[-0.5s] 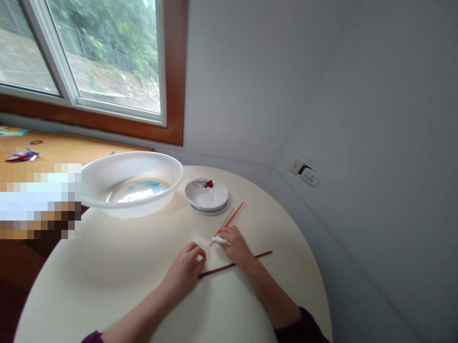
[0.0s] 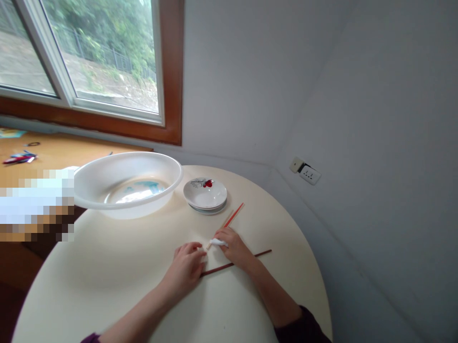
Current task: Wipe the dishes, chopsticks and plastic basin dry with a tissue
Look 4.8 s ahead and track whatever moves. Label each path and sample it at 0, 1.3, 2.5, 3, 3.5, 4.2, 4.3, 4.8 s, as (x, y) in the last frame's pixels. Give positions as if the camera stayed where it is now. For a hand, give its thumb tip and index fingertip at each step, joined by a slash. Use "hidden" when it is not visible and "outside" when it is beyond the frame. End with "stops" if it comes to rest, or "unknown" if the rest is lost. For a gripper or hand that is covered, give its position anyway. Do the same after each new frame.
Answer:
white tissue: (218, 243) (214, 246) (198, 287) (214, 257) (209, 261) (225, 235) (219, 241) (200, 250)
red chopstick: (229, 222) (224, 219) (200, 214) (196, 216) (189, 212) (200, 212) (210, 215) (220, 224)
left hand: (200, 264)/(208, 258) (200, 267)/(211, 254) (203, 247)/(205, 248) (210, 257)/(206, 251) (205, 247)/(195, 254) (197, 241)/(202, 251) (200, 243)/(203, 257) (212, 260)/(211, 265)
right hand: (219, 241)/(213, 244) (216, 242)/(209, 245) (201, 272)/(191, 279) (208, 257)/(209, 260) (205, 260)/(210, 250) (233, 229)/(237, 233) (226, 234)/(229, 242) (203, 258)/(199, 244)

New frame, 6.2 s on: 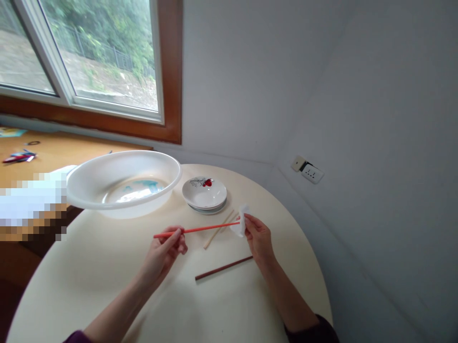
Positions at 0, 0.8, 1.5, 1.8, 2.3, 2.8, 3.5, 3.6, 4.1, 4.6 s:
white tissue: (241, 222) (205, 245) (208, 250) (223, 238) (242, 226) (244, 226) (255, 225) (254, 227) (229, 254) hidden
red chopstick: (198, 230) (199, 236) (218, 237) (218, 243) (219, 248) (220, 247) (222, 249) (220, 245) (181, 246) (177, 255)
left hand: (182, 231)/(184, 232) (201, 251)/(195, 264) (206, 259)/(201, 273) (206, 259)/(193, 273) (207, 261)/(193, 275) (206, 262)/(193, 276) (208, 264)/(193, 280) (208, 264)/(193, 280) (207, 262)/(205, 276) (202, 252)/(203, 257)
right hand: (245, 220)/(245, 215) (206, 248)/(203, 237) (206, 246)/(205, 241) (220, 234)/(219, 226) (241, 222)/(239, 219) (244, 220)/(242, 219) (251, 219)/(252, 220) (251, 220)/(251, 220) (222, 252)/(223, 248) (220, 251)/(215, 252)

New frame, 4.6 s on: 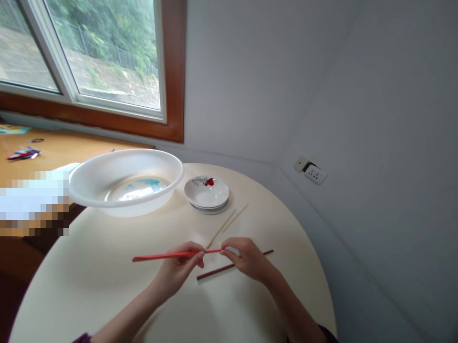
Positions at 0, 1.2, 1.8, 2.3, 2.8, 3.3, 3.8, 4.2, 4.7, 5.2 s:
white tissue: hidden (258, 239) (257, 242) (254, 237) (244, 233) (251, 232) (251, 233) (234, 257) (262, 239) (255, 245)
red chopstick: (179, 254) (226, 253) (229, 259) (237, 264) stops
light wooden chopstick: (220, 229) (220, 229) (220, 229) (220, 229) (224, 227) (228, 226) (238, 222) (254, 236) (242, 246) (227, 234)
left hand: (204, 252)/(205, 256) (200, 263)/(202, 270) (202, 260)/(201, 276) (204, 247)/(204, 256) (212, 243)/(209, 245) (209, 233)/(209, 238) (216, 236)/(215, 241) (229, 250)/(228, 254) (224, 248)/(217, 257) (213, 229)/(211, 232)
right hand: (222, 251)/(217, 252) (251, 241)/(250, 244) (250, 241)/(255, 252) (244, 234)/(248, 245) (237, 233)/(234, 223) (252, 219)/(246, 213) (267, 217)/(248, 217) (228, 236)/(227, 240) (265, 212)/(269, 232) (254, 220)/(260, 236)

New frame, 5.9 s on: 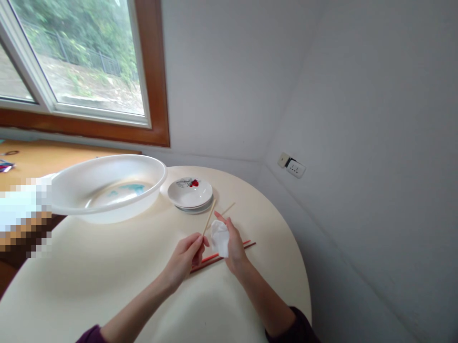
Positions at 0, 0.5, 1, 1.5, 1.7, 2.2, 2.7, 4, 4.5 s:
white tissue: (220, 238) (212, 231) (217, 230) (231, 223) (226, 225) (215, 236) (215, 238) (210, 233) (196, 248)
light wooden chopstick: (207, 227) (208, 228) (215, 228) (212, 236) (208, 234) (188, 225) (196, 230) hidden hidden
light wooden chopstick: (225, 212) (225, 212) (225, 212) (225, 212) (225, 212) (225, 212) (225, 212) (221, 212) (210, 226)
left hand: (207, 234)/(207, 248) (211, 237)/(205, 258) (214, 244)/(213, 260) (205, 244)/(207, 254) (202, 242)/(206, 244) (193, 231)/(195, 231) (189, 228)/(190, 231) (195, 249)/(194, 260) (185, 248)/(189, 245)
right hand: (227, 216)/(215, 212) (222, 219)/(209, 221) (211, 230)/(213, 232) (225, 218)/(226, 225) (225, 221)/(222, 225) (213, 232)/(210, 220) (213, 234)/(211, 240) (214, 231)/(207, 227) (197, 245)/(193, 248)

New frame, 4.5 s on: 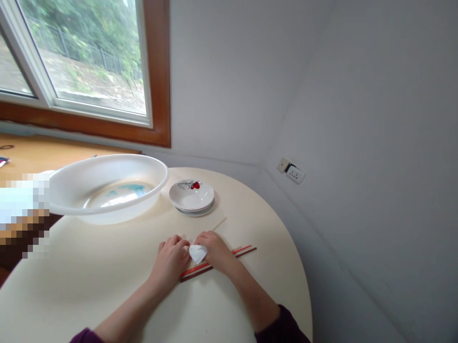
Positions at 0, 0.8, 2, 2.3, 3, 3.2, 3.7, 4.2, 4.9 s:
white tissue: (198, 252) (203, 242) (209, 238) (209, 238) (212, 235) (210, 236) stops
light wooden chopstick: (212, 231) (200, 242) (201, 233) (200, 229) (186, 211) stops
left hand: (187, 252)/(190, 249) (177, 250)/(181, 249) (179, 247)/(185, 250) (185, 238)/(188, 247) (176, 233)/(175, 248) stops
right hand: (199, 249)/(195, 253) (201, 241)/(194, 242) (201, 238)/(206, 230) (203, 238)/(207, 229) (212, 233)/(211, 220) (211, 232)/(209, 220) (210, 234)/(207, 225) (208, 234)/(203, 223) (212, 229)/(209, 218)

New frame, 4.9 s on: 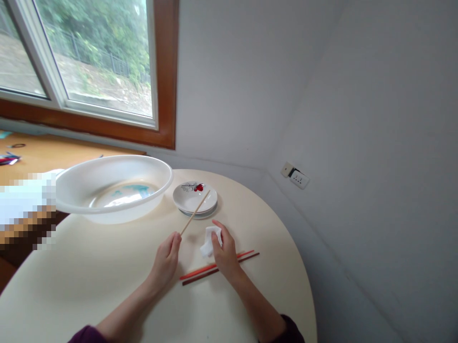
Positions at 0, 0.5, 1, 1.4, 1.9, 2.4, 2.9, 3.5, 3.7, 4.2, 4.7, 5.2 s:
white tissue: (210, 241) (222, 236) (216, 234) (205, 243) (207, 243) (209, 242) (231, 229) (219, 237) (208, 247) (210, 239) stops
light wooden chopstick: (194, 213) (195, 214) (203, 221) (212, 233) (215, 233) (217, 233) (207, 234) (185, 231) (171, 235) (167, 222) (206, 239) (204, 238)
left hand: (180, 234)/(177, 250) (180, 234)/(178, 250) (187, 238)/(183, 253) (196, 245)/(194, 257) (197, 248)/(197, 258) (196, 249)/(195, 258) (188, 240)/(189, 247) (177, 227)/(180, 229) (188, 234)/(191, 238) (171, 232)/(172, 248) (199, 250)/(200, 264) (200, 246)/(196, 262)
right hand: (215, 233)/(212, 221) (226, 231)/(229, 211) (226, 229)/(224, 215) (199, 248)/(192, 232) (197, 242)/(203, 237) (198, 245)/(203, 240) (224, 225)/(227, 225) (210, 232)/(212, 234) (199, 242)/(198, 246) (213, 241)/(208, 221) (202, 256)/(196, 239) (201, 253)/(196, 240)

